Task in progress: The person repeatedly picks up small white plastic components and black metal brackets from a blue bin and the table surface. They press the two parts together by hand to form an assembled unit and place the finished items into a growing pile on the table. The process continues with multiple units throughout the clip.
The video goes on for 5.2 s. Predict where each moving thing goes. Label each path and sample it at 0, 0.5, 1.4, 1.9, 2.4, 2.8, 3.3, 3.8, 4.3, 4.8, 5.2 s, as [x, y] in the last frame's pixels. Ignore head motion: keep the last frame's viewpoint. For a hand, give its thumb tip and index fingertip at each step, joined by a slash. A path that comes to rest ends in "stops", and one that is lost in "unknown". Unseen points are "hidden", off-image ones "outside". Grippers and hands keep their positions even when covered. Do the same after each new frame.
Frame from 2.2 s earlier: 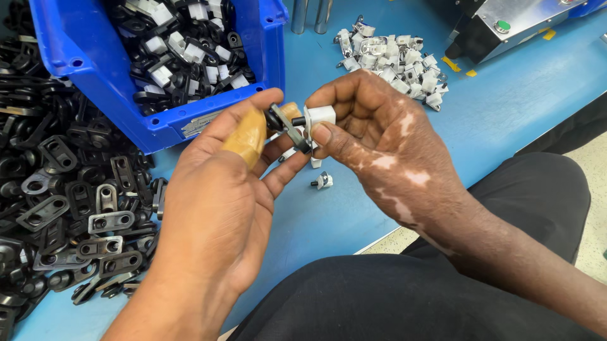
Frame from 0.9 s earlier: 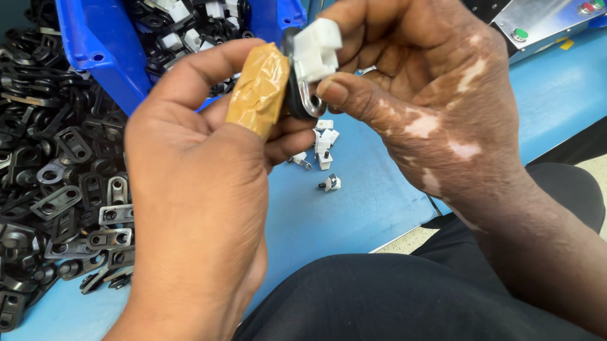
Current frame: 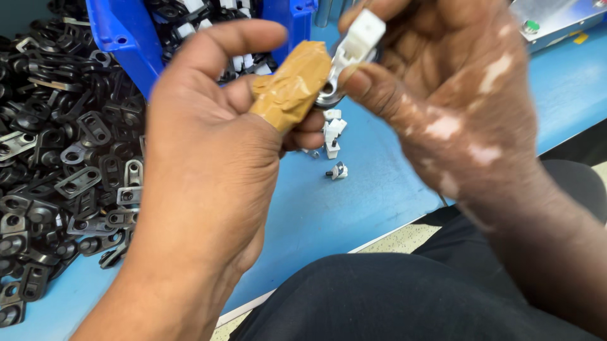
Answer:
black oval bracket: [334, 87] [328, 27] [325, 90] [345, 65] [297, 103] [277, 119] [238, 159] stops
white plastic component with metal tab: hidden hidden [350, 91] [359, 93] [312, 164] [261, 122] [252, 163] stops
black oval bracket: hidden hidden hidden hidden hidden [199, 198] [199, 181] [265, 170] [272, 112] [312, 115] [310, 119]
white plastic component with metal tab: [339, 171] [339, 171] [339, 171] [339, 171] [339, 171] [339, 171] [333, 192] [330, 202] [305, 108] hidden hidden
left hand: [319, 59]/[291, 23] outside [292, 80]/[292, 51] [302, 89]/[286, 40] [205, 158]/[199, 134] [202, 223]/[205, 206] [219, 185]/[200, 179] [249, 170]/[261, 157] [262, 122]/[287, 128] [287, 108]/[286, 64] [293, 91]/[283, 56]
right hand: [337, 66]/[363, 29] [370, 42]/[377, 25] [325, 140]/[371, 64] [317, 137]/[383, 57] [286, 183]/[286, 162] [323, 105]/[329, 55] [332, 187]/[331, 183] [326, 216]/[330, 204] [307, 133]/[310, 97] [309, 91]/[314, 74] [311, 109]/[325, 55]

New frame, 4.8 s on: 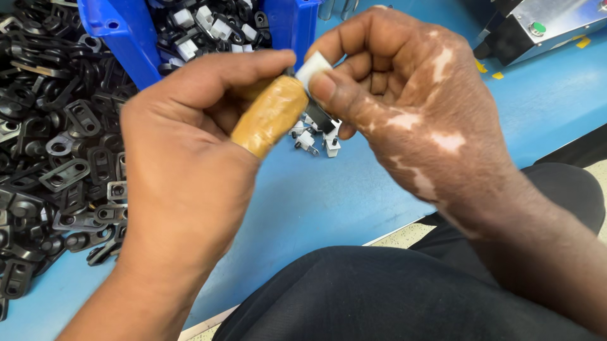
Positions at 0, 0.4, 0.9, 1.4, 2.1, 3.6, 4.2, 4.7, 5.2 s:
black oval bracket: [316, 112] [315, 116] [319, 96] [297, 53] [279, 96] [288, 134] hidden hidden hidden
white plastic component with metal tab: [313, 71] [329, 73] hidden hidden hidden [297, 140] outside hidden hidden
small bunch of white plastic components: [315, 135] [315, 135] [315, 135] [315, 135] [315, 135] [315, 135] [315, 135] [287, 167] [276, 193]
left hand: [291, 105]/[290, 58] [299, 86]/[287, 49] [289, 96]/[292, 82] [259, 67]/[244, 32] [280, 45]/outside [176, 137]/[175, 122] [207, 183]/[199, 174] [240, 174]/[239, 156] [212, 143]/[213, 146]
right hand: [313, 87]/[318, 69] [318, 106]/[332, 49] [330, 75]/[354, 42] [320, 55]/[333, 51] [283, 110]/[310, 42] [280, 160]/[260, 120] [248, 47]/outside [276, 179]/[276, 149] [269, 208]/[262, 190]

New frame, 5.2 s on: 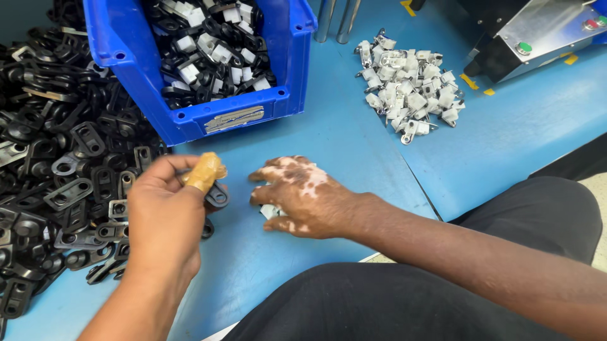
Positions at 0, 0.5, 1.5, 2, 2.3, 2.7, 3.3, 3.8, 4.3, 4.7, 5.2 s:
black oval bracket: [214, 194] [249, 187] [270, 136] [295, 116] [294, 120] [306, 148] [316, 85] [350, 55] [355, 24] [348, 17] [341, 81]
white plastic component with metal tab: hidden [304, 157] [306, 137] [309, 78] [311, 103] [326, 105] [357, 57] [392, 43] [420, 20] [399, 28] [335, 124]
small bunch of white plastic components: [271, 208] [294, 192] stops
left hand: [207, 161]/[209, 163] [225, 189]/[235, 175] [264, 148]/[288, 146] [290, 116]/[283, 73] [277, 123]/[278, 96] [300, 131]/[289, 102] [301, 63]/[296, 55] [319, 52]/[302, 33] [323, 44]/[306, 17] [326, 44]/outside [310, 89]/[301, 59]
right hand: [264, 224]/[257, 205] [306, 134]/[288, 151] [318, 148]/[306, 122] [308, 105]/[308, 75] [301, 139]/[314, 80] [314, 146]/[331, 96] [334, 98]/[372, 61] [357, 57]/[395, 25] [378, 35]/[381, 23] [360, 36]/[366, 3] [298, 157]/[340, 81]

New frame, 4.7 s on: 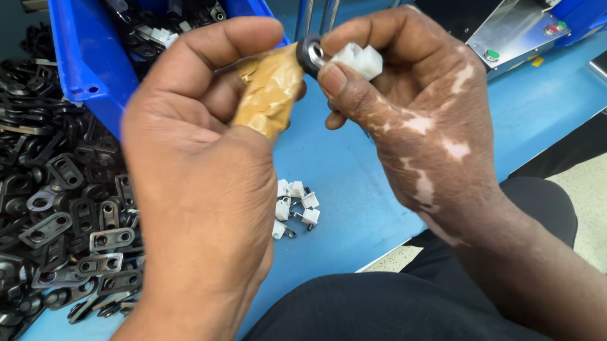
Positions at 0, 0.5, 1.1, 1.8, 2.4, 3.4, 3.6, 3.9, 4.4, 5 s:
black oval bracket: [311, 54] [309, 111] [317, 106] hidden hidden hidden hidden hidden hidden hidden
white plastic component with metal tab: [358, 62] [308, 151] [327, 123] hidden hidden hidden hidden hidden hidden hidden
black oval bracket: hidden hidden hidden hidden hidden [261, 142] [246, 125] [287, 137] [269, 132] [258, 104]
white plastic component with metal tab: hidden hidden hidden hidden [253, 163] [283, 122] [278, 130] [274, 102] [272, 97] [279, 91]
left hand: [292, 79]/[268, 32] [281, 120]/[272, 91] [280, 139]/[267, 93] [178, 251]/[168, 223] [187, 202]/[172, 185] [230, 142]/[257, 139] [233, 124]/[264, 129] [244, 150]/[245, 108] [247, 126]/[244, 84] [264, 128]/[245, 115]
right hand: [322, 71]/[327, 40] [273, 185]/[309, 112] [297, 160]/[342, 109] [272, 162]/[277, 133] [248, 184]/[255, 154] [287, 144]/[287, 109] [281, 142]/[289, 119] [287, 113]/[283, 95] [285, 119]/[286, 92] [285, 108]/[280, 88]

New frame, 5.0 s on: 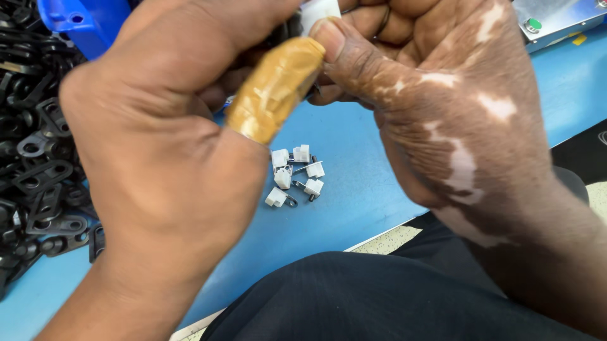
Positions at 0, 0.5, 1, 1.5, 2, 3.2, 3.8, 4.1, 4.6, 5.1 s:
black oval bracket: [292, 28] [282, 98] [268, 47] [285, 72] [265, 63] [282, 16] [302, 21] [263, 60] hidden hidden
white plastic component with metal tab: [320, 13] [316, 37] [315, 11] [318, 41] [302, 36] [284, 72] [311, 72] [280, 57] hidden hidden
left hand: [295, 62]/[275, 42] [282, 24]/outside [234, 59]/[223, 46] [250, 71]/[257, 6] [227, 70]/[224, 28] outside [266, 91]/[243, 38] [163, 170]/[162, 153] [146, 151]/[151, 135] [200, 190]/[234, 142]
right hand: [326, 35]/[321, 11] [310, 81]/[333, 22] [304, 53]/[334, 9] [294, 72]/[324, 10] [305, 89]/[333, 12] [275, 89]/[314, 21] [252, 101]/[306, 33] [288, 124]/[285, 40] [279, 165]/[281, 153] [275, 139]/[272, 128]

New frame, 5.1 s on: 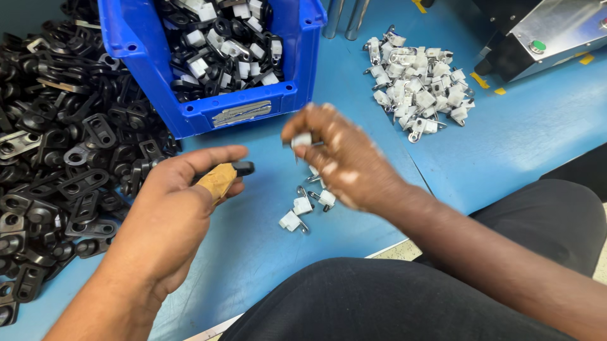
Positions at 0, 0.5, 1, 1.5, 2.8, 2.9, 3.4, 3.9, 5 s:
black oval bracket: [241, 169] [259, 150] [259, 141] [274, 115] [284, 113] [278, 98] [292, 94] [294, 46] [297, 91]
white plastic component with metal tab: [302, 142] [283, 125] [277, 125] [281, 75] [318, 63] [319, 62] [351, 65] [333, 78] [315, 111]
left hand: [220, 201]/[250, 156] [230, 146]/[244, 137] [229, 129]/[266, 137] [268, 110]/[254, 47] [268, 77]/[238, 38] [258, 46]/[221, 8] [266, 94]/[244, 62] [283, 73]/[239, 16] [265, 129]/[267, 102]
right hand: [289, 153]/[285, 143] [285, 136]/[284, 109] [288, 134]/[267, 106] [277, 98]/[274, 50] [301, 104]/[331, 55] [296, 110]/[328, 55] [308, 72]/[309, 79] [310, 97]/[324, 64] [285, 151]/[305, 93]

